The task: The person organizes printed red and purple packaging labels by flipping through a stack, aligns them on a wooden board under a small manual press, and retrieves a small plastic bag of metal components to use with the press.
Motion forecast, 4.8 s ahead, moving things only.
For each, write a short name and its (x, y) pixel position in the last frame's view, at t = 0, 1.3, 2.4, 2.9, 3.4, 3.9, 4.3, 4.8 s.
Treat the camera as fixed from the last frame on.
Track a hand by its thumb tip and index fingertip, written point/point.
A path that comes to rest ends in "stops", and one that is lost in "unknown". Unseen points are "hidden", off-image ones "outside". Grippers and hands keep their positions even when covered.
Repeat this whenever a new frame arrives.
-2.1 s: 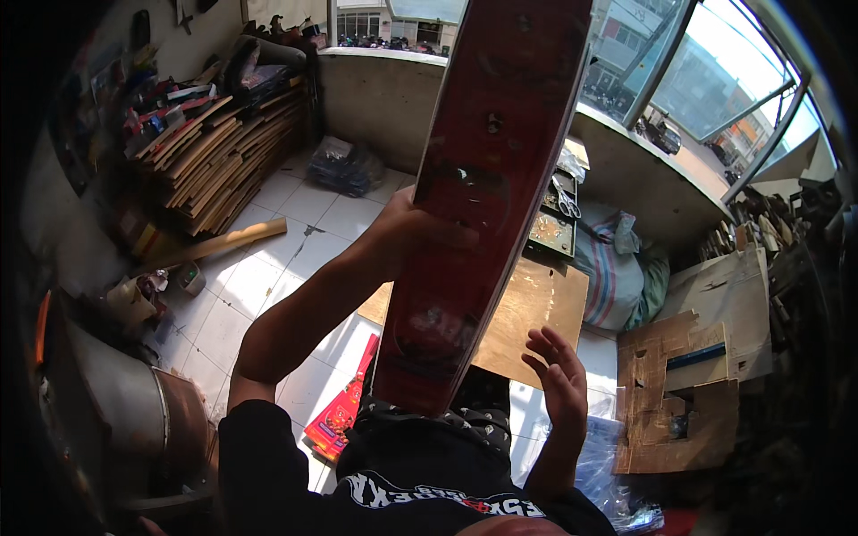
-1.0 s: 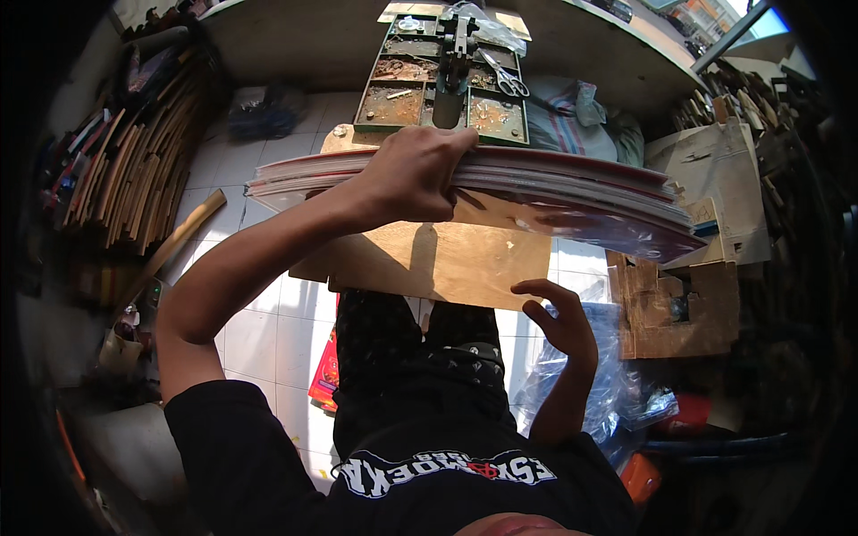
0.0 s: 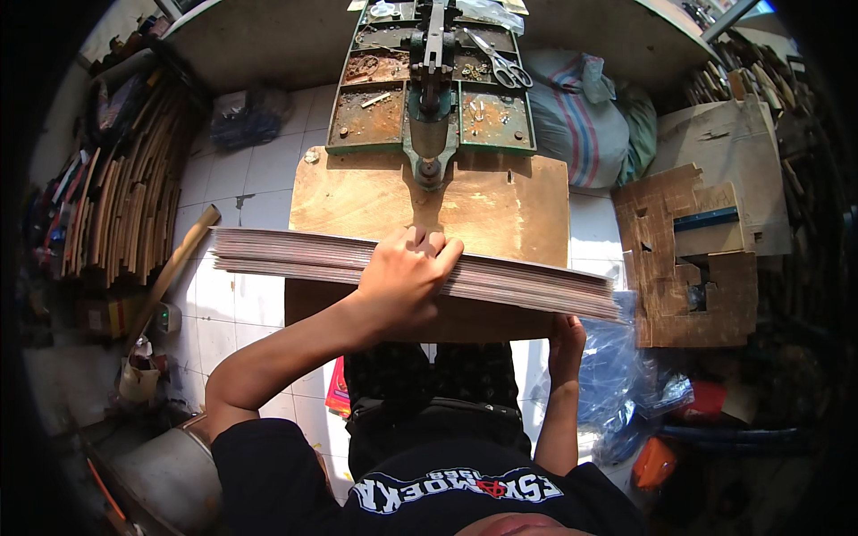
stack of red printed labels: (429, 271) (415, 233) (412, 249) (417, 242) (421, 286) (416, 292) (415, 292) (409, 294)
left hand: (427, 286)/(441, 257) (218, 227)/(210, 202) (215, 264)/(241, 208) (210, 244)/(238, 214) (241, 241)/(258, 274) (226, 271)/(232, 260) (231, 299)/(222, 272) (245, 220)/(246, 205)
right hand: (560, 312)/(554, 309) (620, 274)/(610, 255) (640, 300)/(611, 253) (629, 294)/(611, 252) (608, 249)/(576, 268) (623, 277)/(598, 268) (625, 298)/(606, 275) (603, 226)/(597, 215)

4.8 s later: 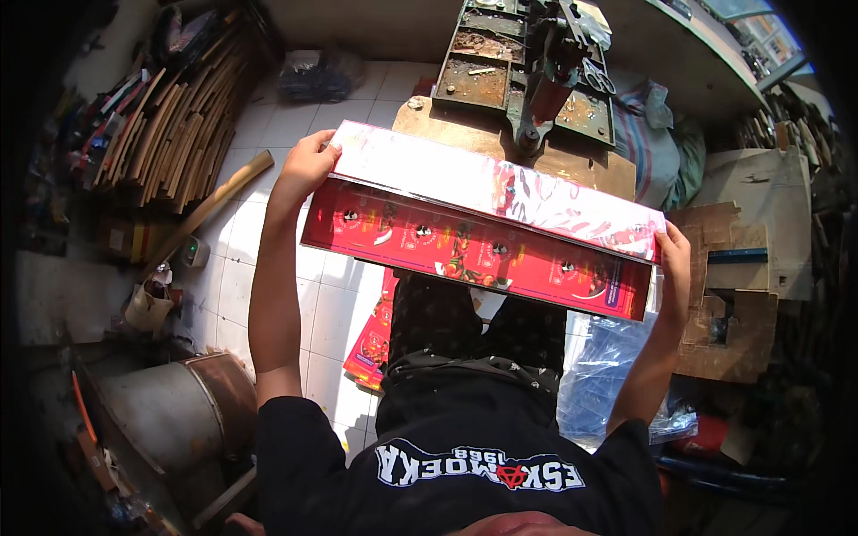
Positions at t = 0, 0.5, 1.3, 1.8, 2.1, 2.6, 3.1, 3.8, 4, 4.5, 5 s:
single red printed label: hidden hidden (477, 287) (727, 303) (696, 210) (530, 178) (487, 174) hidden hidden hidden hidden
left hand: (337, 145)/(337, 134) (302, 207)/(300, 195) (340, 260)/(333, 222) (204, 456)/(262, 426) outside outside/(190, 532) outside/(203, 532) (366, 260)/(356, 220) (308, 219)/(291, 209) (307, 221)/(300, 207) (305, 223)/(297, 205)
right hand: (658, 227)/(653, 218) (652, 276)/(645, 265) (651, 312)/(677, 289) (735, 326)/(734, 308) (769, 309)/(765, 296) (603, 209)/(593, 208) (623, 229)/(594, 220) (631, 318)/(648, 309) (625, 308)/(640, 302) (623, 323)/(633, 320) (628, 332)/(634, 322)

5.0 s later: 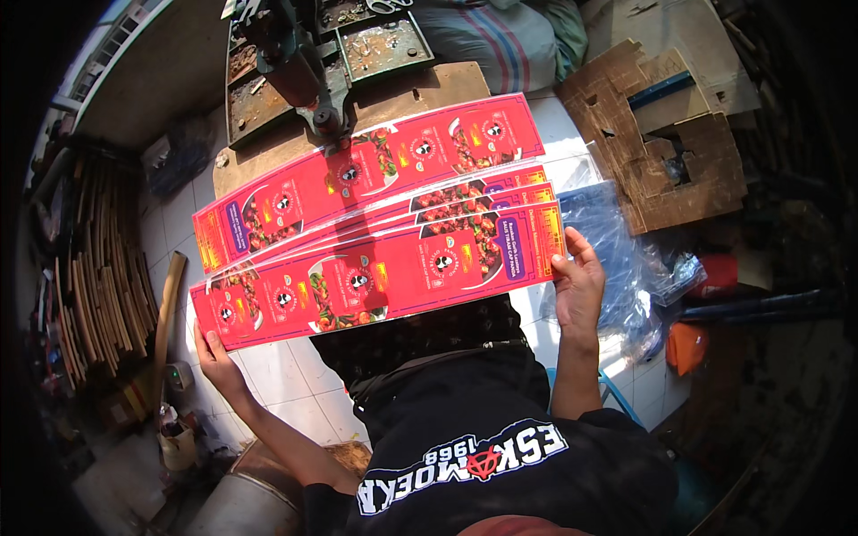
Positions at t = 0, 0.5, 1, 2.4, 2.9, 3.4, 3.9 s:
small bundle of red labels: (375, 275) (374, 283) (374, 280) (453, 293) (331, 10) (301, 164) (295, 202)
left hand: (209, 332)/(196, 318) (209, 333)/(197, 319) (210, 339)/(200, 324) (343, 381)/(306, 346) (360, 351)/(354, 321) (366, 329)/(362, 309) (347, 343)/(347, 324)
right hand: (562, 249)/(566, 231) (561, 253)/(562, 243) (557, 242)/(562, 230) (630, 239)/(611, 214) outside (270, 160)/(244, 150) (277, 238)/(244, 214)

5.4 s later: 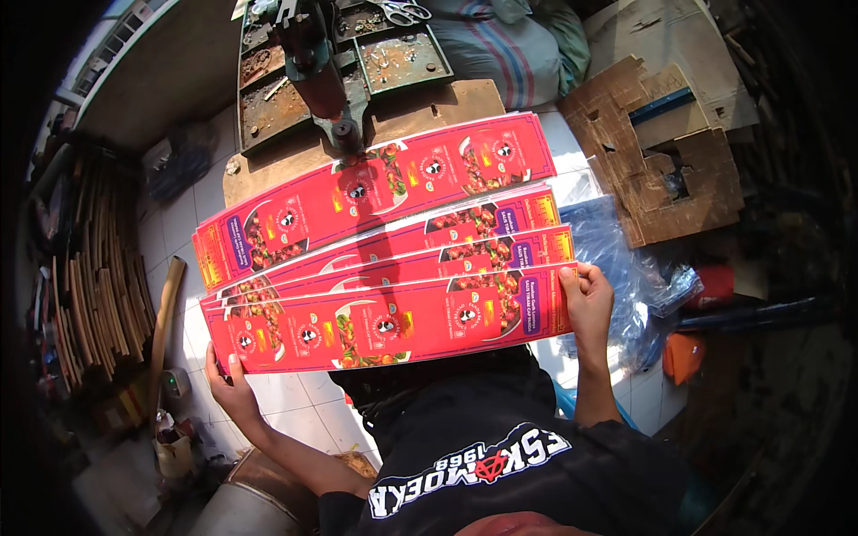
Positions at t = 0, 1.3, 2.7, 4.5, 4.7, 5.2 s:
small bundle of red labels: (391, 311) (392, 305) (388, 306) (216, 359) (288, 315) (360, 220)
left hand: (229, 357)/(212, 343) (224, 361)/(217, 349) (206, 382)/(188, 369) (162, 394)/(157, 351) (227, 347)/(230, 312) (235, 302)/(239, 291)
right hand: (567, 269)/(568, 266) (563, 255)/(572, 241) (605, 254)/(605, 223) (458, 386)/(420, 291) (472, 353)/(466, 276) (590, 180)/(581, 178)

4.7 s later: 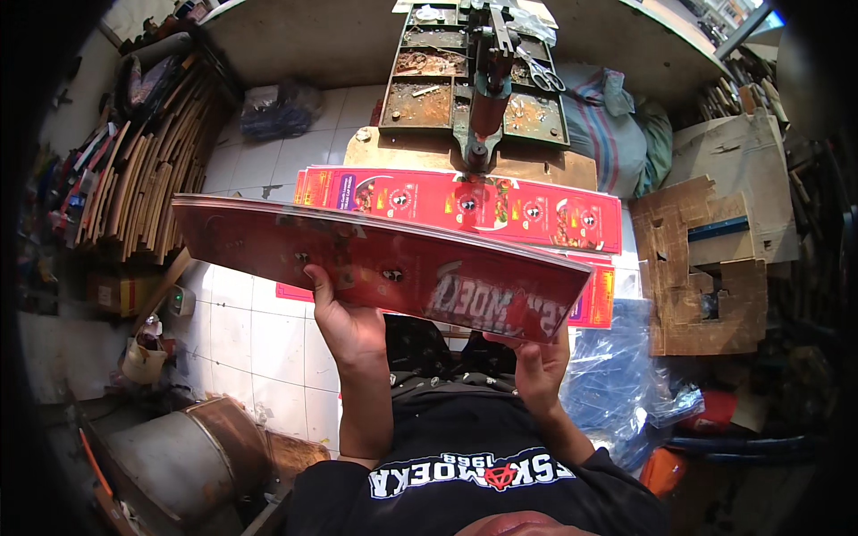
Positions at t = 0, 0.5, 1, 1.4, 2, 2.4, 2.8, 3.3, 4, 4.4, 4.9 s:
stack of red printed labels: (593, 295) (593, 295) (593, 295) (456, 281) (457, 257) stops
small bundle of red labels: (382, 265) (464, 224) (465, 203) hidden hidden hidden hidden hidden hidden hidden hidden
small bundle of red labels: hidden hidden hidden hidden (452, 298) (449, 306) (463, 308) (467, 289) (459, 306) (361, 251) (529, 261)
left hand: (306, 267)/(320, 242) (322, 239)/(327, 233) (287, 248)/(272, 233) (288, 282)/(274, 264) (280, 285)/(274, 270) (277, 288)/(268, 272) (264, 307)/(243, 285) (264, 278)/(258, 263) (253, 286)/(251, 268) (337, 310)/(294, 247) (470, 308)/(492, 232)
right hand: (529, 351)/(539, 295) (645, 264)/(638, 261) (623, 244)/(626, 251) (608, 298)/(619, 287) (600, 316)/(611, 307) (600, 329)/(603, 326) (625, 330)/(626, 316) (641, 287)/(627, 276) (626, 320)/(666, 277) (553, 335)/(571, 304) (524, 349)/(520, 300)

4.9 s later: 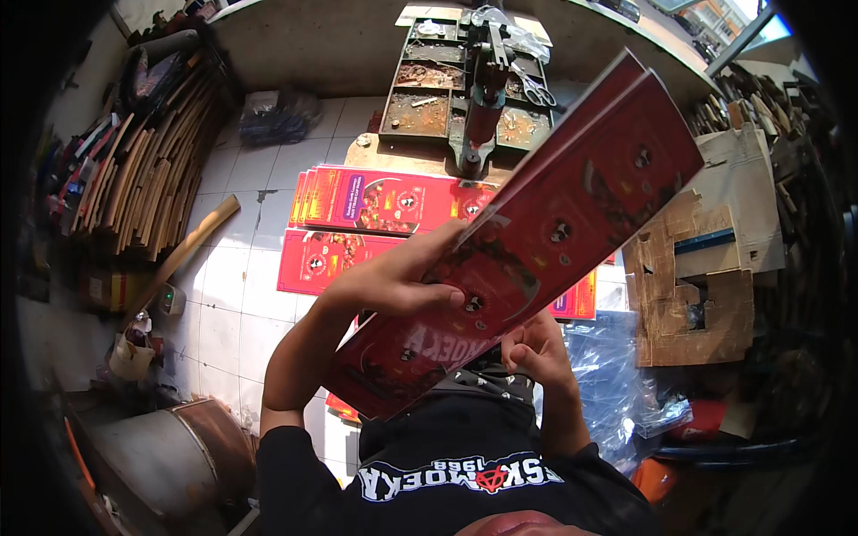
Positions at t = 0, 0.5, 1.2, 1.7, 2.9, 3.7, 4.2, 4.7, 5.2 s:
second stack of red printed labels: (416, 201) (416, 201) (416, 201) (476, 199) (461, 206) stops
small bundle of red labels: (516, 255) (445, 231) (456, 206) hidden hidden hidden hidden hidden hidden
left hand: (461, 298)/(483, 229) (409, 261)/(413, 218) (359, 236)/(349, 205) (335, 234)/(328, 203) (337, 233)/(331, 205) (338, 231)/(334, 202) (339, 231)/(334, 201) (316, 238)/(294, 201) (314, 233)/(305, 202)
right hand: (511, 342)/(508, 296) (504, 248)/(492, 248) (584, 289)/(595, 275) (554, 249)/(569, 225) (553, 375)/(539, 411) (766, 467)/(707, 485) (770, 478)/(702, 485) (618, 282)/(624, 269) (593, 250)/(616, 230)

